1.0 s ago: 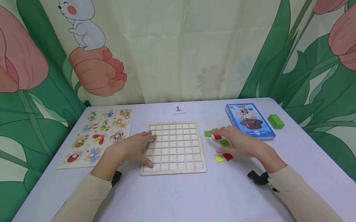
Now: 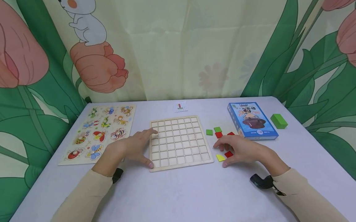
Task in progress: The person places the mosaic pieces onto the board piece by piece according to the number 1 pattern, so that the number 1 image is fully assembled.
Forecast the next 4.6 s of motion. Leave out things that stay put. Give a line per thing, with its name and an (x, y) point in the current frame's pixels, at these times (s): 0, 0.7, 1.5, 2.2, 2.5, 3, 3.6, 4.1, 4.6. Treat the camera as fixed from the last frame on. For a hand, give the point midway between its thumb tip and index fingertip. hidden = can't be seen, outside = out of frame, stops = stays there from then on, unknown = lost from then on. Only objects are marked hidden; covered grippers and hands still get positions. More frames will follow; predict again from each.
yellow square tile: (221, 157) (219, 155) (217, 146) (207, 132) (204, 128) (197, 123) (188, 118) (180, 119) (174, 119)
right hand: (220, 157) (221, 158) (219, 149) (210, 134) (206, 130) (200, 125) (190, 120) (182, 120) (176, 120)

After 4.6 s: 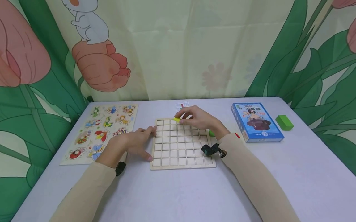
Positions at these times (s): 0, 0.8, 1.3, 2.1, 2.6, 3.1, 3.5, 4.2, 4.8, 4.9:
yellow square tile: (177, 120) (172, 124) (173, 127) stops
right hand: (179, 121) (174, 125) (174, 127) (174, 127) (184, 126) (194, 126) (208, 129) (221, 136) (225, 138) (226, 138)

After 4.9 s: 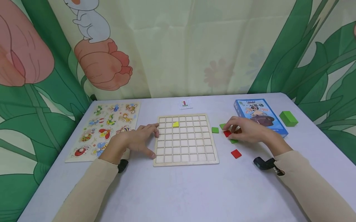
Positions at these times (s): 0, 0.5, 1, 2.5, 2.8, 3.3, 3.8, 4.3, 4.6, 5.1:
red square tile: (228, 133) (228, 133) (226, 127) (201, 111) (195, 110) (187, 113) (184, 120) (182, 123) stops
right hand: (228, 135) (228, 134) (229, 129) (203, 111) (196, 111) (188, 114) (184, 121) (184, 122) (184, 124) (182, 121)

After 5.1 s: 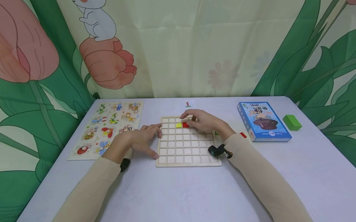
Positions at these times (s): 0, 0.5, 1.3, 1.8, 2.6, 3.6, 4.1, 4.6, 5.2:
right hand: (186, 122) (184, 125) (192, 125) (204, 127) (222, 135) (234, 149) (239, 156) (242, 161) (242, 153)

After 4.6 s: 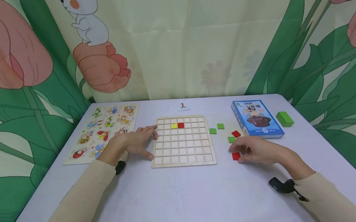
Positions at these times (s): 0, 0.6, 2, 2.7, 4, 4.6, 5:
red square tile: (236, 156) (235, 149) (211, 129) (195, 123) (181, 128) (181, 130) (181, 131)
right hand: (236, 158) (236, 151) (212, 131) (196, 125) (182, 129) stops

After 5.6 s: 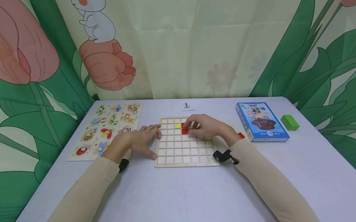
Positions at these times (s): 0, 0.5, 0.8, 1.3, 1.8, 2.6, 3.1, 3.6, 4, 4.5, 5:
red square tile: (241, 135) (241, 135) (241, 135) (241, 135) (241, 135) (241, 135) (240, 136) (240, 134) (238, 130) (234, 125) (226, 123)
right hand: (189, 131) (197, 129) (203, 131) (212, 132) (225, 133) (240, 137) (241, 138) (241, 134) (239, 131) (234, 126) (228, 124)

